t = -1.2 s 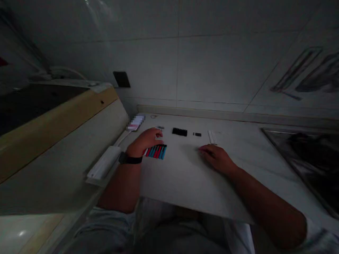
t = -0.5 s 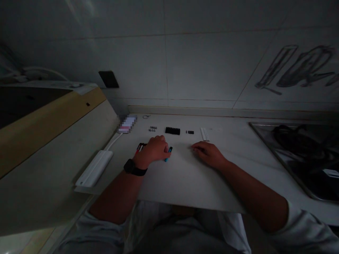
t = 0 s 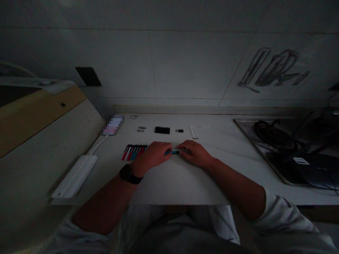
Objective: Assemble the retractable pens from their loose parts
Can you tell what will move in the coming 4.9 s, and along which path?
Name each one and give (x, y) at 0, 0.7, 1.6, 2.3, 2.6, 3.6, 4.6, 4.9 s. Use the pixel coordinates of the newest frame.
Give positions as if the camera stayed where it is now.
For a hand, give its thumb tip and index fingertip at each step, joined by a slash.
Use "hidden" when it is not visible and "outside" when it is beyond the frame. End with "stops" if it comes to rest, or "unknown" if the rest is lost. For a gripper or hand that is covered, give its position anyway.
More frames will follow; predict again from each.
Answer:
blue pen barrel: (174, 152) (176, 136) (170, 138) (171, 140) (172, 140) (178, 145) (181, 142) (183, 152)
small white click plunger: hidden hidden hidden (212, 126) (201, 126) (182, 142) hidden hidden
left hand: (170, 154)/(171, 153) (179, 138)/(176, 134) (171, 134)/(170, 134) (172, 136)/(171, 135) (174, 139)/(173, 137) (179, 149)/(180, 147) (177, 144)/(175, 134) (144, 128)/(144, 124)
right hand: (181, 153)/(178, 149) (177, 142)/(176, 143) (211, 128)/(210, 123) (214, 124)/(213, 123) (203, 125)/(204, 125) (182, 141)/(184, 141) (182, 144)/(182, 144) (187, 155)/(185, 154)

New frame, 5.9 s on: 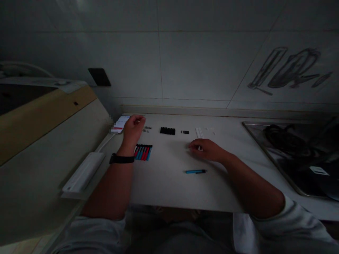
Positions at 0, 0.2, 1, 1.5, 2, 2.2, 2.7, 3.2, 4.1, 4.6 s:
black pen grip section: (174, 131) (174, 131) (174, 131) (175, 132) (185, 134) (184, 136) (183, 138) (182, 139) stops
silver pen tip: (142, 119) (154, 126) (165, 132) (165, 132) (171, 135) (174, 137) (177, 140) (176, 140) stops
left hand: (145, 119)/(144, 119) (154, 124)/(153, 123) (165, 132)/(164, 130) (165, 132)/(164, 130) (171, 137)/(169, 134) (174, 139)/(172, 137) (177, 142)/(175, 140) stops
right hand: (191, 151)/(188, 149) (192, 143)/(188, 141) (180, 134)/(175, 133) (178, 135)/(175, 135) (184, 135)/(185, 135) (183, 138)/(184, 136) (180, 141)/(181, 139) stops

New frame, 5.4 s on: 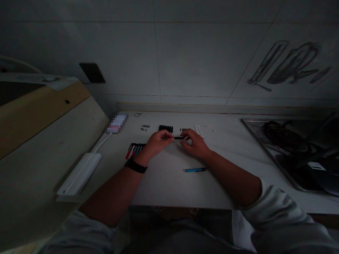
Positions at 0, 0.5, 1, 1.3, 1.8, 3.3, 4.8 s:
black pen grip section: (179, 138) (177, 143) (175, 141) (175, 140) (175, 140) (175, 136) (172, 133)
white ink refill: hidden hidden hidden hidden hidden (185, 132) (204, 139)
right hand: (181, 142)/(180, 137) (179, 146)/(177, 144) (194, 131)/(191, 126) (191, 134)/(188, 131) (191, 135)/(189, 135) (184, 135)/(183, 131) (208, 142)/(206, 141)

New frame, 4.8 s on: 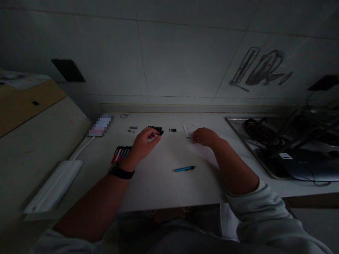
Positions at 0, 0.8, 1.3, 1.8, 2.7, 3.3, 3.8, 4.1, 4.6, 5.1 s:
blue pen barrel: (185, 169) (185, 169) (185, 169) (185, 169) (185, 169) (185, 169) (181, 164) (176, 159) (180, 131) (178, 137)
black pen grip section: (160, 133) (163, 140) (165, 142) (165, 142) (164, 139) (161, 137) (160, 136) (158, 135) (156, 133) (160, 137)
white ink refill: (192, 138) (175, 139) (172, 141) (172, 142) (171, 139) (169, 136) (167, 134) (166, 133) (166, 132) (167, 137)
left hand: (159, 136)/(159, 135) (162, 142)/(162, 140) (164, 144)/(164, 142) (163, 144)/(164, 143) (162, 141)/(163, 139) (160, 140)/(161, 137) (159, 139)/(160, 136) (157, 137)/(158, 135) (156, 136)/(158, 133) (160, 139)/(162, 136)
right hand: (197, 141)/(194, 140) (175, 139)/(172, 140) (174, 142)/(172, 142) (174, 143)/(168, 138) (174, 140)/(169, 134) (178, 137)/(176, 131) (183, 167)/(181, 165) (179, 161)/(178, 160) (179, 133)/(178, 132) (176, 138)/(174, 137)

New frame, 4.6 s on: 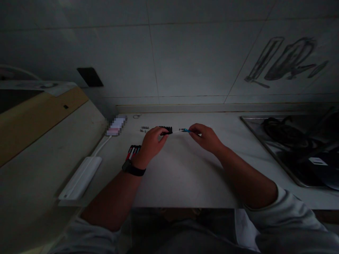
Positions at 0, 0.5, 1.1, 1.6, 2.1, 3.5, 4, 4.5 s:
blue pen barrel: (191, 131) (188, 137) (186, 139) (185, 139) (185, 139) (185, 139) (184, 139) (182, 135)
black pen grip section: (167, 133) (171, 137) (174, 140) stops
left hand: (167, 135)/(168, 133) (171, 139)/(173, 136) (173, 139)/(175, 141) (173, 139)/(173, 136) (172, 138)/(172, 140) (173, 139)/(174, 142) (172, 140)/(173, 139) (174, 142)/(172, 141)
right hand: (190, 133)/(189, 133) (187, 138)/(184, 137) (185, 140)/(182, 139) (185, 140)/(182, 139) (184, 140)/(183, 139) (185, 140)/(182, 139) (184, 141)/(182, 138) (188, 132)/(188, 130)

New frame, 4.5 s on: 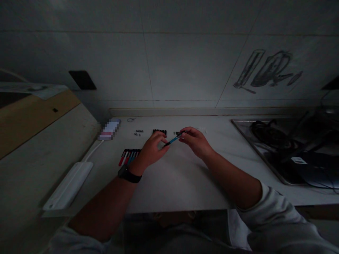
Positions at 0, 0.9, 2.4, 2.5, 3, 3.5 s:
blue pen barrel: (176, 138) (195, 129) (235, 117) (239, 119) (240, 132) hidden
black pen grip section: (167, 144) (191, 141) (229, 125) (232, 127) (237, 126) hidden
silver pen tip: (163, 147) (189, 147) (225, 130) (229, 132) hidden hidden
right hand: (182, 134)/(181, 133) (197, 121)/(198, 119) (241, 110)/(243, 108) (245, 111)/(246, 110) (237, 125)/(237, 123) (235, 130)/(235, 129)

